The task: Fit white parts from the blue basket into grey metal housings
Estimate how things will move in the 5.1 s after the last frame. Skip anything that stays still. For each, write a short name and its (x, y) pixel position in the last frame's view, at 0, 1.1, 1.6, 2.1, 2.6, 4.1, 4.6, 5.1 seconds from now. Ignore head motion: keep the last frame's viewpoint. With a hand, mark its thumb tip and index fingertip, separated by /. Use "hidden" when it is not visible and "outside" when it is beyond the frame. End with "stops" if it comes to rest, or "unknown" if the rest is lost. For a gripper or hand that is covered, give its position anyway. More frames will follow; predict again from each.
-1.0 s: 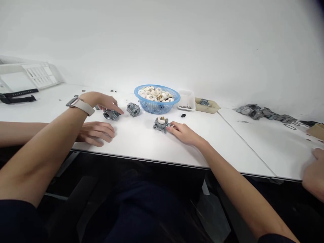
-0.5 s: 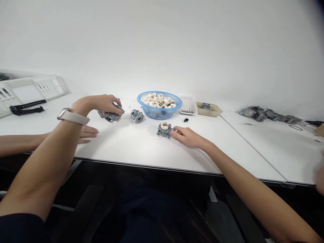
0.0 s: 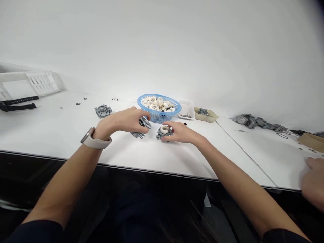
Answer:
grey metal housing with white insert: (164, 132) (200, 122) stops
grey metal housing: (140, 128) (163, 134) (175, 129) (175, 132) (171, 134) hidden (172, 136) (172, 136)
white plastic float: hidden hidden hidden hidden hidden (170, 99) (179, 120) (177, 124)
left hand: (145, 129)/(148, 125) (161, 138)/(164, 131) (177, 140)/(181, 136) unknown
right hand: (161, 139)/(162, 127) (197, 119)/(198, 118) unknown

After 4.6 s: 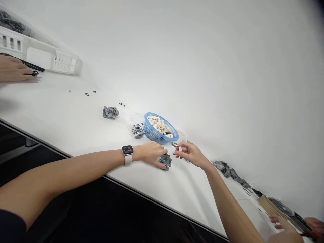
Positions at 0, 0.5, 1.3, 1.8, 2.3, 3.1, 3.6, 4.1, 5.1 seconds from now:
white plastic float: (177, 148) (175, 152) (167, 157) (166, 158) (166, 158) (166, 157) stops
small metal pin: hidden hidden hidden hidden hidden hidden (178, 145) (169, 155) (168, 153)
right hand: (174, 151)/(175, 151) (175, 149)/(173, 150) (169, 153)/(169, 154) (182, 139)/(183, 138) unknown

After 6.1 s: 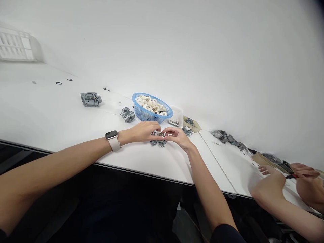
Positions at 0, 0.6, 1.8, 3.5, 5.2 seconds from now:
grey metal housing: (158, 139) (158, 139) (178, 135) (251, 164) hidden
grey metal housing: (128, 115) (128, 115) (128, 115) (163, 141) (163, 139)
white plastic float: hidden hidden (180, 132) (253, 160) hidden
left hand: (162, 138)/(159, 133) (162, 139)/(158, 134) (143, 104)/(139, 101) (163, 151)/(165, 127) (159, 137)/(159, 132)

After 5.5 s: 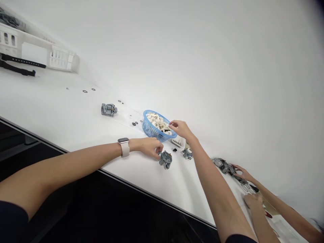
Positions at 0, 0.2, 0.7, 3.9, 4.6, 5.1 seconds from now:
white plastic float: hidden hidden (171, 134) (165, 157) (163, 155) (164, 154)
small metal pin: hidden hidden hidden (181, 140) (169, 149) (168, 151)
right hand: (167, 128)/(168, 125) (160, 125)/(161, 122) (169, 137)/(170, 137) (179, 138)/(180, 137) (170, 147)/(168, 145) (169, 147)/(167, 144)

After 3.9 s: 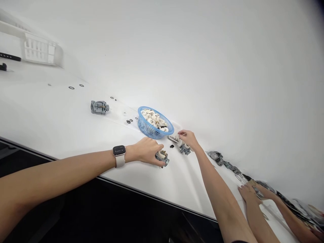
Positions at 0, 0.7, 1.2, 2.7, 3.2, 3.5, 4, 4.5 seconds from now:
grey metal housing: (162, 159) (162, 157) (162, 156) (161, 157) (161, 157) (161, 157) (161, 157) (170, 161)
white plastic float: (162, 155) (163, 153) (164, 153) (163, 154) (163, 153) (163, 154) (165, 155) (178, 159)
small metal pin: (178, 136) (166, 146) (165, 147) hidden hidden hidden hidden hidden
left hand: (163, 157)/(159, 151) (164, 156)/(160, 150) (164, 156)/(160, 151) (164, 157)/(160, 151) (164, 157)/(160, 151) (164, 157)/(160, 151) (161, 136)/(157, 133) (114, 109)/(114, 103)
right hand: (176, 134)/(176, 133) (166, 144)/(165, 142) (165, 144)/(164, 141) (166, 151)/(165, 145) (166, 151)/(164, 146) (166, 151)/(164, 146) (161, 161)/(160, 144) (168, 162)/(165, 148)

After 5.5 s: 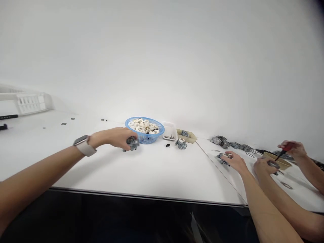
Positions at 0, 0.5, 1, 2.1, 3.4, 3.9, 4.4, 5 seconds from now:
grey metal housing: (132, 144) (147, 156) hidden hidden (146, 158) stops
white plastic float: (227, 156) (222, 156) (215, 155) stops
white plastic float: hidden hidden hidden (152, 144) (153, 152) stops
small metal pin: hidden hidden hidden hidden hidden hidden (170, 133) (154, 144)
left hand: (132, 147)/(132, 142) (151, 158)/(151, 153) unknown
right hand: (223, 154)/(224, 153) (189, 138)/(190, 134) (150, 127)/(151, 125) (148, 147)/(151, 145) (165, 135)/(167, 133) (164, 134)/(166, 132) (167, 131)/(168, 130) (155, 143)/(155, 141)

